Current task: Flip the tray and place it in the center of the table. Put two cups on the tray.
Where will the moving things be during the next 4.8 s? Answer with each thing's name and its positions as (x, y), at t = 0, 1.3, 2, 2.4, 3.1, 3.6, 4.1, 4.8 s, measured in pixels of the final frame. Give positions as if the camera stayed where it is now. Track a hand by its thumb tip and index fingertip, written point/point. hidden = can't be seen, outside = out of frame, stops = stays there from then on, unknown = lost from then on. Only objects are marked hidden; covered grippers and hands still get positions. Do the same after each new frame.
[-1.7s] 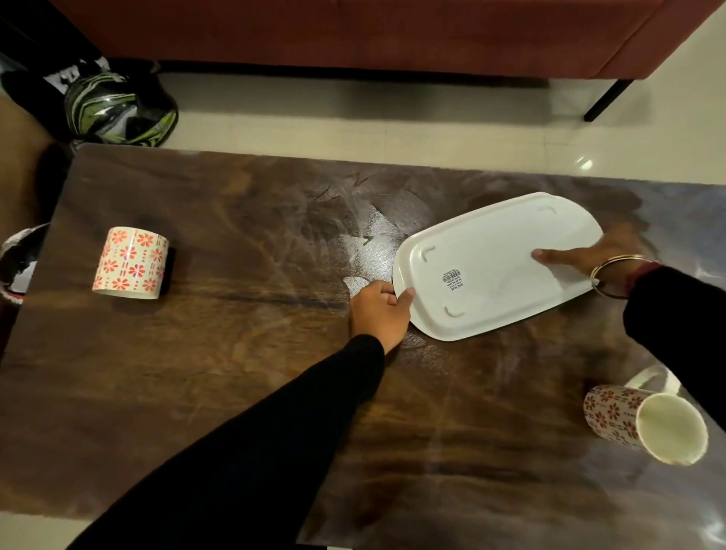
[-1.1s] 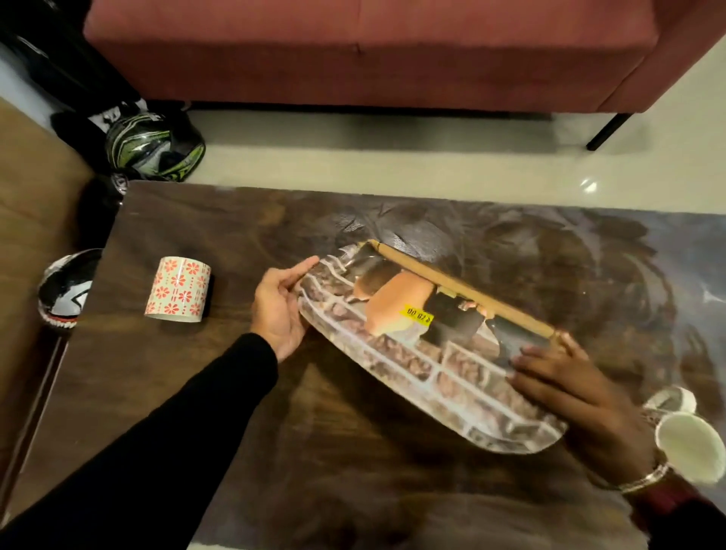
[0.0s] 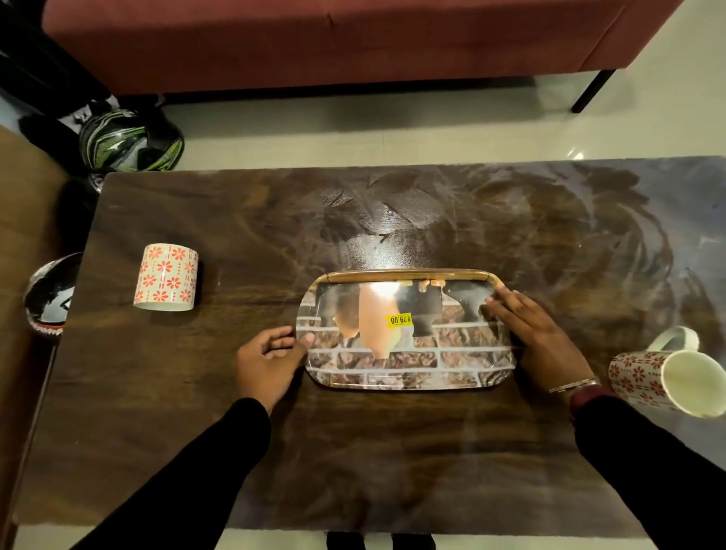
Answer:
tall mug with red flowers: (667, 381) (667, 381) (652, 364) (502, 306) (488, 313) stops
short mug with red flowers: (167, 277) (167, 277) (167, 277) (167, 277) (167, 277) (167, 277) (168, 274) (317, 321)
left hand: (309, 339)/(293, 333) (375, 306)/(354, 297) (466, 344)/(456, 326) (390, 338)/(380, 321) (322, 333)/(307, 324) (203, 314)/(135, 322) (191, 290)/(136, 276) (304, 353)/(326, 288)
right hand: (517, 342)/(491, 296) (569, 402)/(589, 403) (621, 353)/(683, 351) (476, 315)/(526, 283) (435, 365)/(509, 341) (279, 345)/(291, 309) (277, 342)/(289, 310) (358, 340)/(370, 299)

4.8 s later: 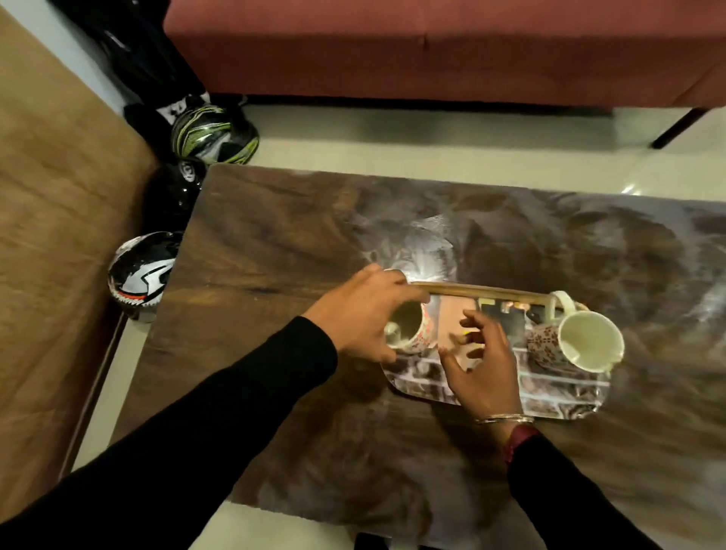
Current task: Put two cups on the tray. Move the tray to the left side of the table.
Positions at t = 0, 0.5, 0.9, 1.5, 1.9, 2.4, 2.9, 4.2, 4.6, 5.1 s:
printed serving tray with white underside: (495, 350) (495, 350) (495, 350) (483, 349) (487, 349) (388, 307) (244, 276) (234, 264) (227, 259) (227, 259)
tall mug with red flowers: (575, 342) (575, 342) (575, 342) (575, 342) (575, 342) (453, 257) (259, 200) (223, 188) (217, 190) (217, 190)
short mug with red flowers: (408, 327) (447, 332) (446, 335) (436, 335) (436, 335) (344, 323) (221, 310) (208, 283) (194, 283) (194, 283)
left hand: (396, 356)/(422, 296) (436, 361)/(487, 311) (436, 381)/(490, 291) (381, 323)/(376, 321) (387, 332)/(380, 330) (293, 350)/(289, 349) (203, 362)/(204, 369) (209, 339)/(207, 346) (198, 350)/(195, 354) (290, 375)/(248, 345)
right hand: (441, 351)/(461, 312) (472, 376)/(487, 346) (561, 394)/(561, 393) (595, 370)/(594, 351) (600, 352)/(604, 341) (470, 260)/(469, 247) (272, 186)/(270, 176) (244, 175)/(249, 170) (263, 175)/(269, 167) (339, 309)/(355, 274)

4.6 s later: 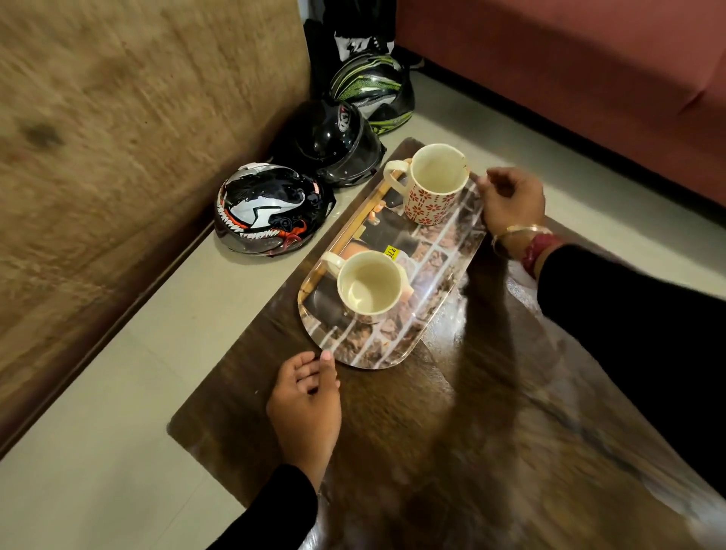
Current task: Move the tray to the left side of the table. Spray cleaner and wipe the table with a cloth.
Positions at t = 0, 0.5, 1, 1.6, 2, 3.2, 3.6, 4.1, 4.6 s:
left hand: (327, 356)/(317, 355) (463, 486)/(410, 404) outside unknown
right hand: (478, 183)/(485, 176) (537, 418)/(566, 377) outside unknown

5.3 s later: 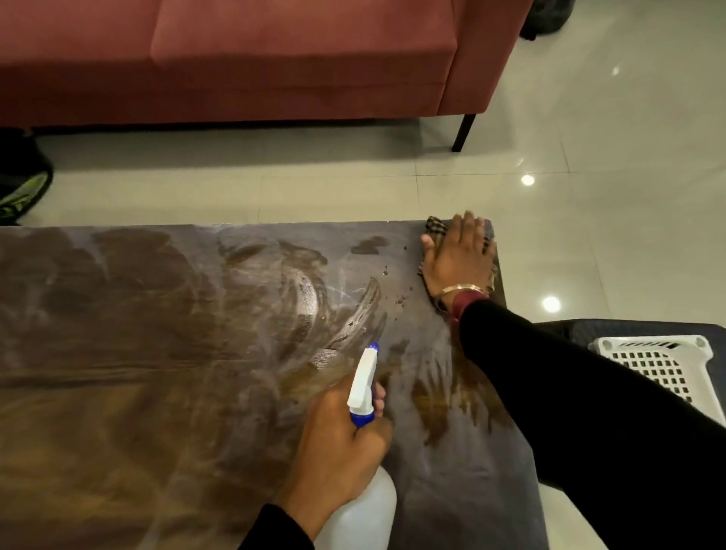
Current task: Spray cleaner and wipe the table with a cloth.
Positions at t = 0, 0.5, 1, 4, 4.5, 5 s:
white spray bottle with blue nozzle: (361, 437) (344, 429) (335, 446) outside outside outside
dark checkered cloth: (454, 252) (472, 361) (373, 341) (480, 509) outside outside
left hand: (379, 425)/(384, 410) (363, 419)/(368, 382) (354, 438)/(357, 415) outside outside outside
right hand: (431, 235)/(460, 220) (449, 352)/(471, 323) (355, 370)/(353, 329) (452, 494)/(469, 450) outside/(435, 502) outside

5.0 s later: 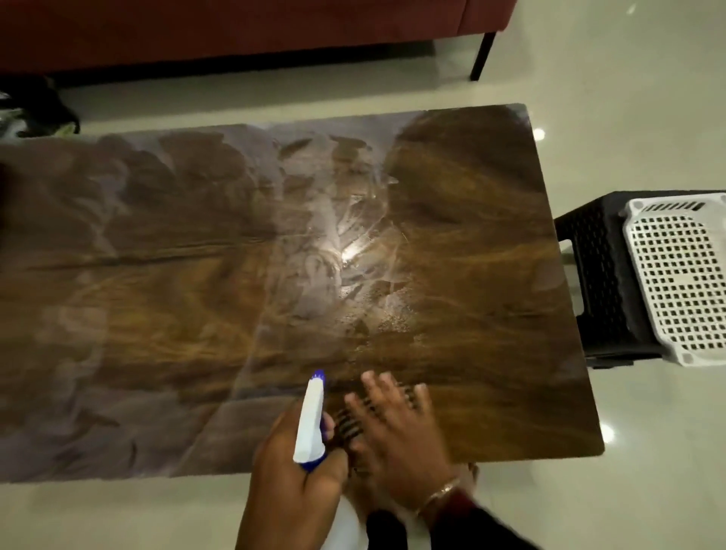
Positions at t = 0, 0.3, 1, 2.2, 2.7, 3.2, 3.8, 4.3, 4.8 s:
white spray bottle with blue nozzle: (316, 467) (283, 409) (307, 280) (260, 191) (178, 233) (172, 284) (142, 405) (165, 490) (143, 546)
dark checkered cloth: (377, 422) (440, 252) (440, 160) (345, 181) (222, 170) (326, 134) (335, 272) (301, 406) (207, 394)
left hand: (343, 463)/(342, 435) (307, 398)/(307, 381) (327, 279)/(325, 250) (278, 181)/(278, 171) (194, 226)/(201, 214) (189, 282)/(192, 256) (170, 402)/(179, 373) (190, 481)/(199, 458) (181, 526)/(182, 441)
right hand: (357, 448)/(352, 400) (415, 240)/(440, 222) (416, 145)/(441, 134) (329, 189)/(331, 167) (202, 181)/(203, 158) (298, 126)/(316, 109) (309, 273)/(319, 242) (280, 429)/(280, 386) (183, 417)/(191, 374)

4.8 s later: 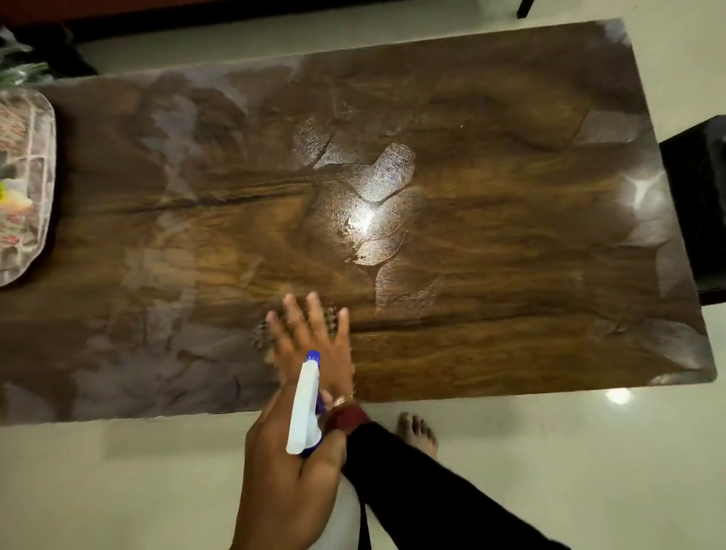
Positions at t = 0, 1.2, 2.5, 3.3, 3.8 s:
white spray bottle with blue nozzle: (313, 454) (85, 473) (95, 232) (116, 152) (96, 163)
dark checkered cloth: (298, 335) (328, 286) (282, 241) (336, 120) (172, 101)
left hand: (339, 439)/(333, 357) (127, 459)/(121, 445) (117, 222)/(121, 202) (135, 149)/(144, 130) (116, 146)/(116, 134)
right hand: (279, 357)/(281, 316) (300, 285)/(326, 258) (264, 259)/(261, 227) (311, 132)/(322, 104) (149, 117)/(154, 93)

